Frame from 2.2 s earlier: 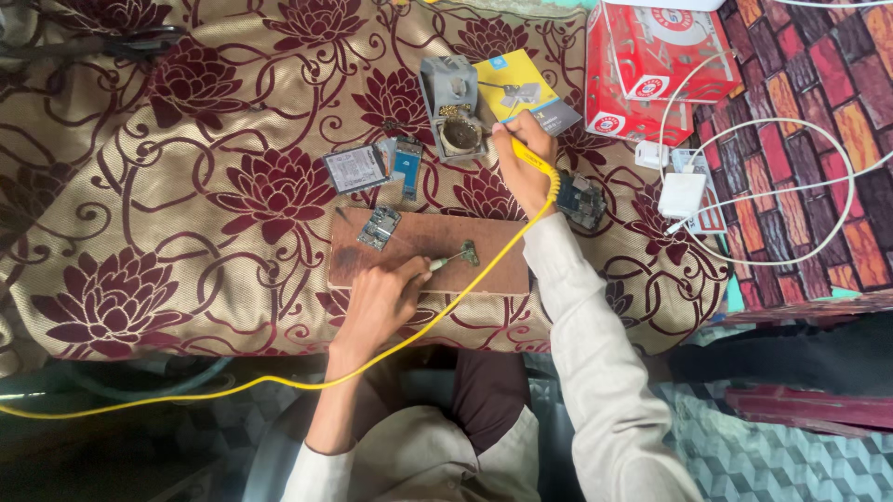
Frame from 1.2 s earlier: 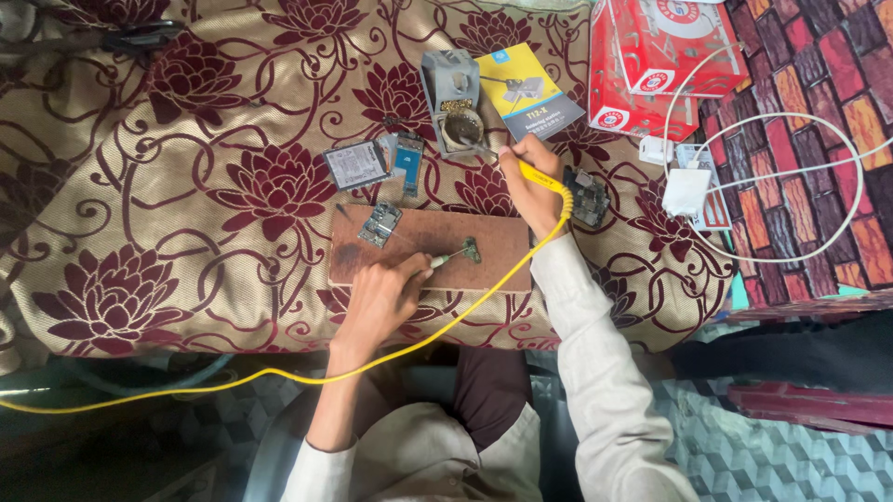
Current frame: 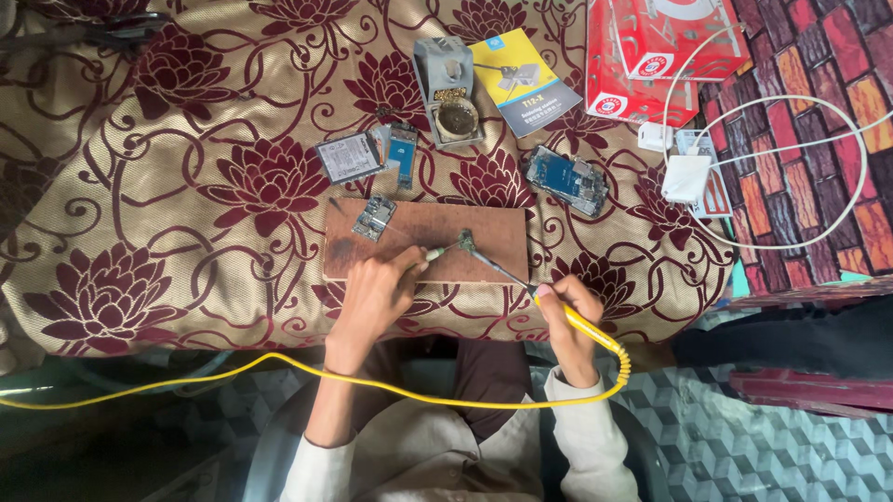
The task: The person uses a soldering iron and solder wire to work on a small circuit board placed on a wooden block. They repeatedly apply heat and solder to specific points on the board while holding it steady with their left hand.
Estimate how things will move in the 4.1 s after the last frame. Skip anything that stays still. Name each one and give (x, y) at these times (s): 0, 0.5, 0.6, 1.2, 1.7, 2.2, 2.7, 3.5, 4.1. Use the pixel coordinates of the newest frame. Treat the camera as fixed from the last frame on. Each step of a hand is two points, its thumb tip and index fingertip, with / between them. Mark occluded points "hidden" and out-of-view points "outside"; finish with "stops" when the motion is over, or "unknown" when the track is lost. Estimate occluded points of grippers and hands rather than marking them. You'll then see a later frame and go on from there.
yellow soldering iron: (547, 300) (546, 302) (546, 301) (547, 298) (545, 292) (524, 302) (527, 308) (530, 311) (531, 326)
right hand: (543, 289)/(551, 309) (544, 291)/(554, 312) (544, 290)/(555, 312) (543, 287)/(554, 310) (540, 279)/(555, 305) (510, 286)/(526, 308) (518, 297)/(529, 316) (523, 302)/(531, 318) (526, 314)/(531, 329)

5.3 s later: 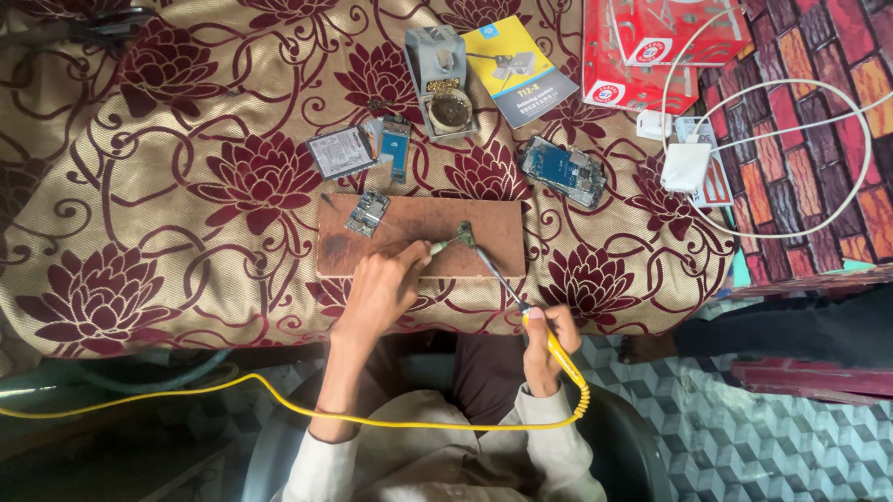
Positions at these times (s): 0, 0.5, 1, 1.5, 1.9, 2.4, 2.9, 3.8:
yellow soldering iron: (530, 318) (535, 269) (546, 231) (546, 233) (546, 234) (555, 236) (547, 235) (558, 248)
right hand: (536, 310)/(538, 325) (530, 257)/(539, 275) (542, 223)/(545, 234) (543, 219)/(552, 240) (545, 221)/(553, 241) (560, 225)/(568, 233) (548, 222)/(563, 244) (559, 239)/(569, 256)

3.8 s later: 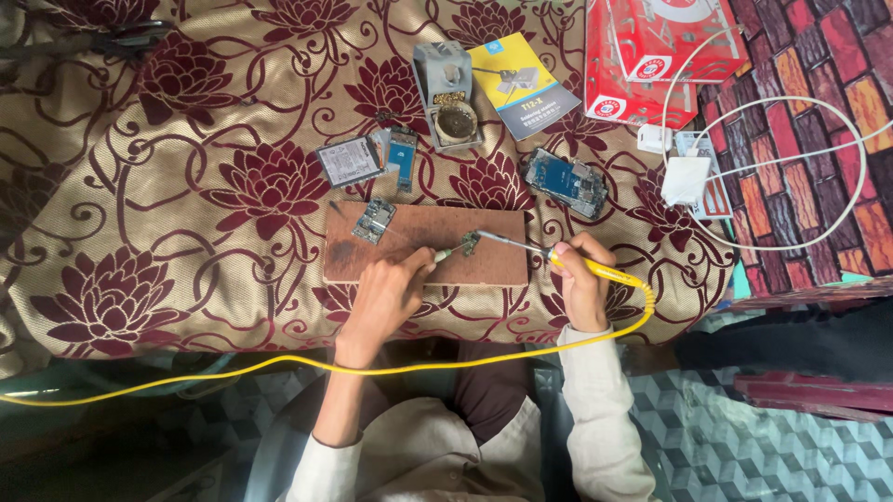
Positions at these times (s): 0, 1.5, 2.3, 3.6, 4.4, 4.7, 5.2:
yellow soldering iron: (560, 258) (549, 255) (552, 284) (547, 291) stops
right hand: (561, 250)/(571, 266) (551, 247)/(558, 263) (560, 274)/(565, 291) (553, 280)/(558, 297) stops

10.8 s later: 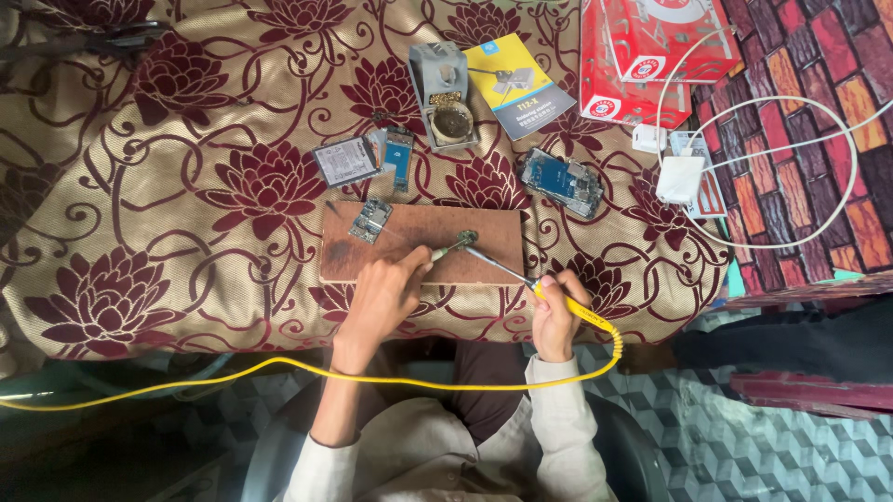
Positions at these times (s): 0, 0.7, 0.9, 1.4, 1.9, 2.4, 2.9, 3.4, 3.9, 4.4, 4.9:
right hand: (546, 281)/(557, 301) (531, 287)/(538, 302) (526, 289)/(537, 304) (522, 280)/(531, 295) (513, 274)/(523, 292) (516, 273)/(526, 293) (515, 272)/(529, 295) (514, 272)/(528, 294) (517, 271)/(528, 292) (525, 271)/(538, 294) (525, 272)/(537, 293)

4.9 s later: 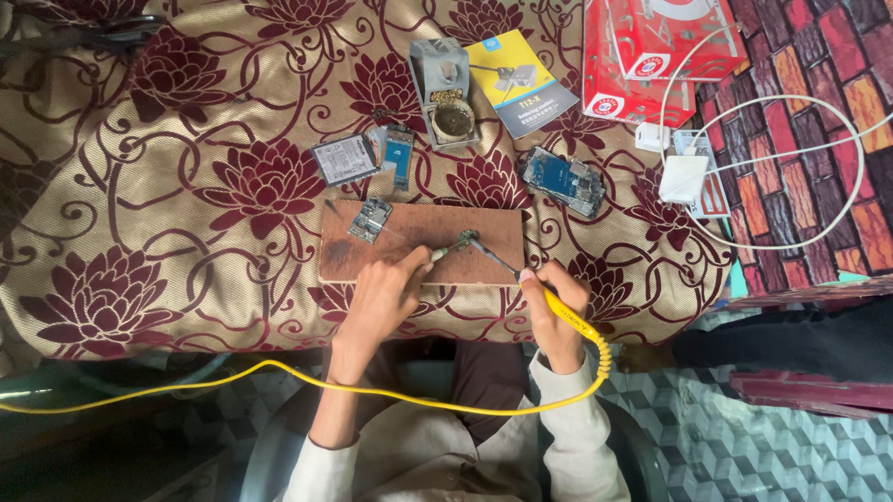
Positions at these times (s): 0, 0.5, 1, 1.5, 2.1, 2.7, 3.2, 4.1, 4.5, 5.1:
yellow soldering iron: (534, 286) (535, 287) (540, 285) (542, 282) (537, 291) (539, 287) (540, 291) (526, 303) (527, 303) (534, 298)

